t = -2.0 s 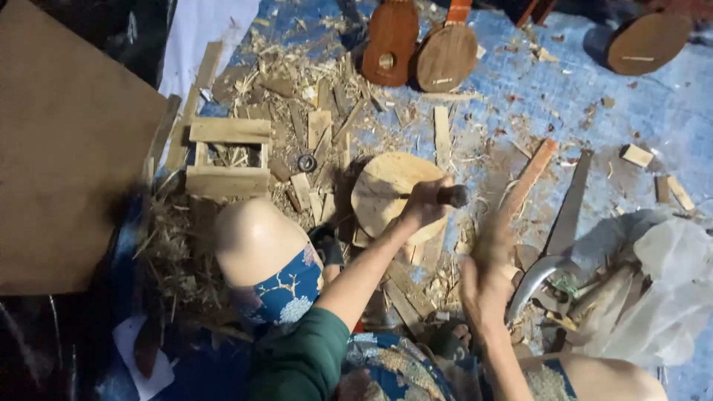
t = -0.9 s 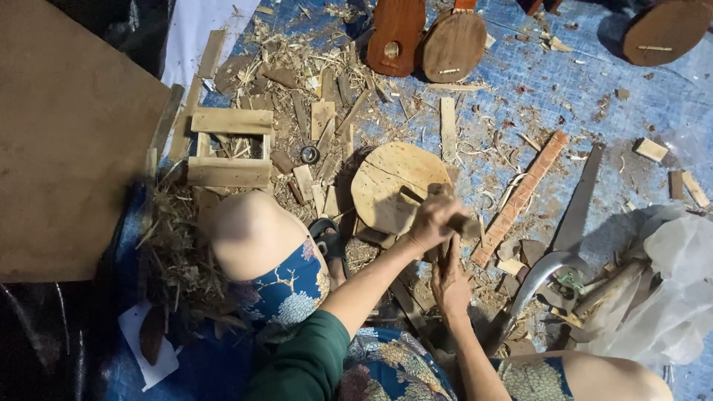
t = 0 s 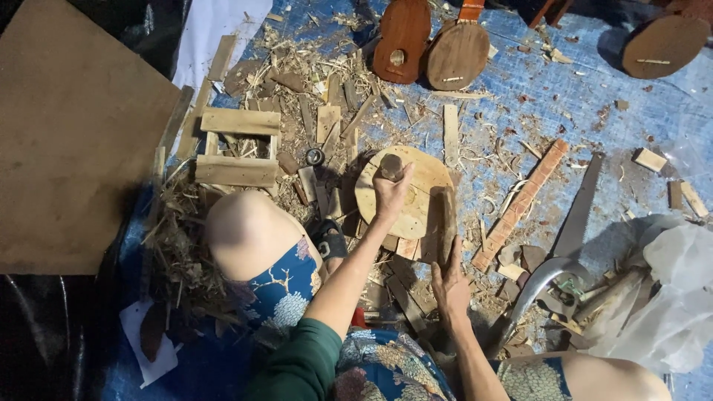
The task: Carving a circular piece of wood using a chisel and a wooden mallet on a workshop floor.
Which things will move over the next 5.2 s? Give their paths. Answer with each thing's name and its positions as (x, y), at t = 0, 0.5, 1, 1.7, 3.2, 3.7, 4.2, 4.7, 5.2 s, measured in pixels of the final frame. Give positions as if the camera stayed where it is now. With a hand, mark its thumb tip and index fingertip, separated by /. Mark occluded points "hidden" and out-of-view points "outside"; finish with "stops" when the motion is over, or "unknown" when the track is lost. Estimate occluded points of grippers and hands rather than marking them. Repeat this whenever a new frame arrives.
wooden-handled chisel: (391, 178) (422, 183) (426, 185) (419, 180) (343, 180) (375, 202) (393, 176) (424, 169) (426, 166)
wooden club mallet: (447, 234) (500, 183) (459, 190) (448, 185) (441, 226) (474, 224) (507, 231) stops
pale round wooden disc: (404, 193) (404, 193) (404, 193) (404, 193) (400, 183) (428, 192) (433, 200) stops
left hand: (415, 165)/(408, 173) (439, 179)/(437, 173) (436, 182)/(437, 174) (423, 174)/(425, 168) (357, 177)/(352, 177) (383, 210)/(377, 207) (408, 150)/(404, 161) (449, 153)/(438, 162) (448, 152)/(440, 157)
right hand: (433, 266)/(458, 239) (474, 235)/(522, 199) (459, 244)/(481, 196) (451, 239)/(468, 194) (435, 256)/(455, 229) (452, 250)/(485, 227) (477, 245)/(523, 234) stops

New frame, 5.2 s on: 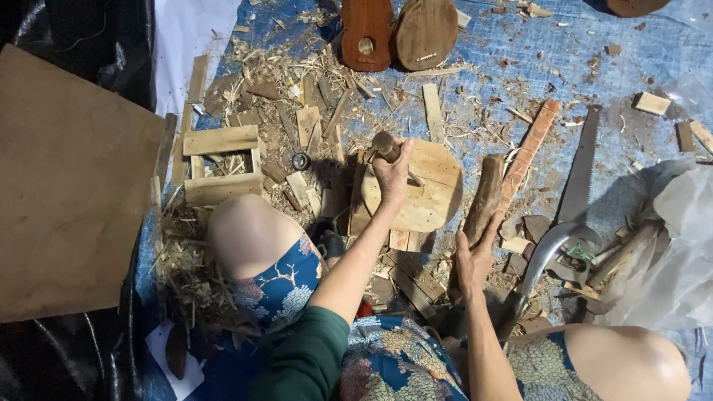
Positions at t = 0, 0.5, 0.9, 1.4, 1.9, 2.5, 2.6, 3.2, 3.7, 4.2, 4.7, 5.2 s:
wooden-handled chisel: (394, 157) (393, 157) (409, 161) (421, 162) (413, 161) (430, 165) (433, 167) (436, 173) (434, 170) (430, 166) (443, 125) (410, 114)
wooden club mallet: (482, 209) (478, 210) (475, 209) (464, 208) (464, 206) (459, 156) (457, 169) (454, 168) (504, 143) (490, 165) (523, 205) (525, 207)
left hand: (414, 139)/(407, 146) (414, 141)/(406, 146) (440, 153)/(426, 156) (445, 158)/(438, 157) (437, 155)/(430, 156) (448, 166)/(444, 154) (449, 168)/(448, 157) (452, 174)/(449, 158) (451, 170)/(442, 155) (446, 167)/(443, 165) (465, 120)/(453, 128) (423, 108)/(412, 109)
right hand: (456, 228)/(500, 208) (453, 230)/(497, 209) (450, 232)/(490, 210) (448, 234)/(483, 209) (443, 236)/(479, 209) (476, 215)/(486, 168) (473, 226)/(477, 168) (463, 223)/(487, 165) (476, 216)/(541, 167) (473, 211)/(509, 173) (503, 222)/(543, 211) (504, 221)/(546, 213)

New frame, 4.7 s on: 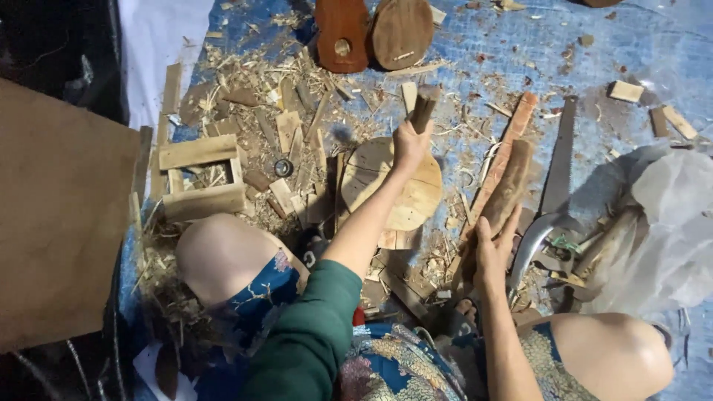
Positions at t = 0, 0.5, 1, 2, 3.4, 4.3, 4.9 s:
wooden-handled chisel: (418, 125) (384, 115) (360, 153) (401, 157) (395, 170) (377, 120) (342, 158)
wooden club mallet: (500, 200) (503, 202) (490, 202) (470, 183) (399, 143) (452, 203) (443, 208)
left hand: (439, 118)/(427, 126) (397, 109)/(386, 110) (376, 136)/(371, 150) (422, 150)/(413, 145) (412, 164)/(408, 155) (388, 112)/(378, 112) (341, 134)/(341, 141)
right hand: (482, 219)/(520, 205) (483, 218)/(523, 207) (470, 220)/(509, 205) (456, 212)/(492, 175) (420, 202)/(421, 144) (440, 214)/(453, 209) (433, 215)/(437, 218)

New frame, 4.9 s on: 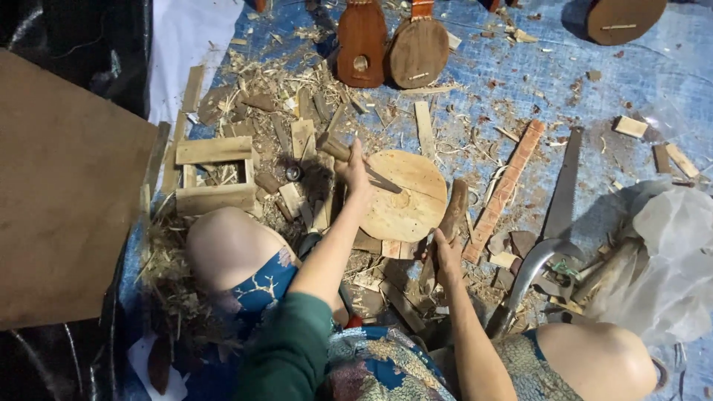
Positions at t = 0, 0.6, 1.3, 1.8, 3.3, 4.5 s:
wooden-handled chisel: (356, 165) (357, 173) (364, 172) (365, 171) (365, 170) (407, 163)
wooden club mallet: (449, 223) (447, 225) (447, 226) (447, 229) (446, 229) (425, 147)
left hand: (358, 142)/(356, 149) (370, 156)/(368, 169) (388, 159)/(379, 173) (386, 156)/(379, 170) (389, 157)/(383, 170) (419, 157)/(419, 154)
right hand: (439, 228)/(442, 232) (438, 231)/(444, 234) (437, 232)/(441, 238) (435, 234)/(439, 240) (431, 238)/(436, 244) (450, 201)/(451, 140)

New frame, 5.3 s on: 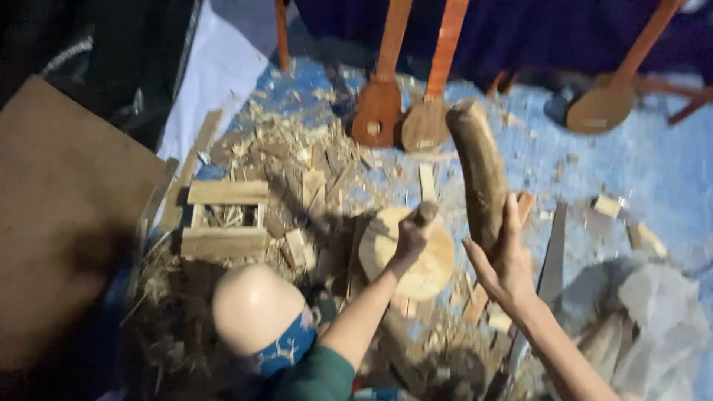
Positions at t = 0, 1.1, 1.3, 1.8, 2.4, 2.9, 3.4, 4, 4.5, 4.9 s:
wooden-handled chisel: (421, 219) (414, 198) (401, 193) (364, 213) (380, 207) (398, 203) (403, 203) (420, 211) (425, 211) (429, 221)
wooden club mallet: (482, 178) (502, 261) (495, 283) (490, 285) (479, 282) (477, 283) (474, 283) (476, 266) (456, 203) (480, 185)
left hand: (441, 216)/(437, 217) (430, 195)/(425, 198) (415, 188)/(412, 195) (368, 194)/(362, 200) (395, 187)/(388, 198) (422, 188)/(411, 197) (428, 191)/(418, 200) (441, 200)/(435, 207) (444, 212)/(439, 209) (429, 203)/(435, 211)
right hand: (464, 243)/(508, 186) (484, 290)/(520, 265) (478, 300)/(510, 281) (474, 296)/(509, 283) (465, 296)/(498, 281) (460, 295)/(493, 280) (458, 295)/(491, 280) (458, 290)/(492, 259) (462, 256)/(477, 198) (468, 250)/(502, 192)

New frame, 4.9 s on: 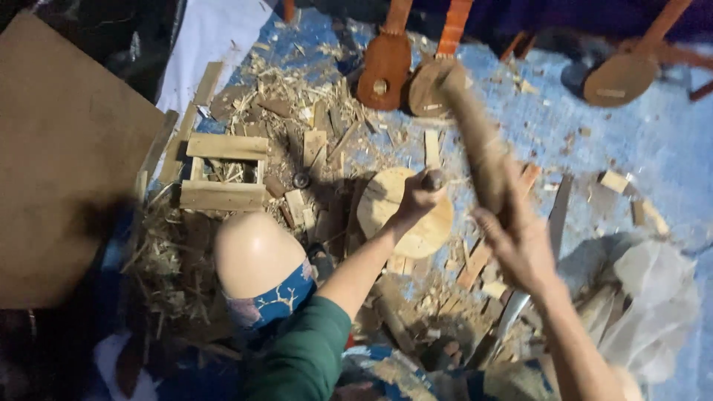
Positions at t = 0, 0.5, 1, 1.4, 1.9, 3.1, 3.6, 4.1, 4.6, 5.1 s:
wooden-handled chisel: (427, 186) (429, 180) (418, 155) (393, 147) (363, 169) (387, 170) (388, 171) (390, 173) (391, 173) (404, 178)
wooden club mallet: (481, 145) (533, 120) (477, 233) (448, 246) (445, 245) (450, 246) (449, 247) (450, 247) (451, 248) (452, 196)
left hand: (427, 168)/(433, 177) (453, 182)/(445, 164) (441, 148)/(437, 150) (402, 136)/(396, 133) (361, 140)/(365, 156) (412, 157)/(402, 169) (411, 159)/(406, 168) (414, 162)/(408, 168) (413, 164)/(408, 168) (425, 168)/(420, 169)
right hand: (466, 212)/(503, 151) (480, 199)/(549, 165) (458, 242)/(496, 229) (433, 259)/(461, 246) (432, 257)/(460, 247) (433, 256)/(463, 247) (435, 256)/(463, 247) (434, 257)/(462, 246) (436, 255)/(463, 245) (438, 232)/(469, 196)

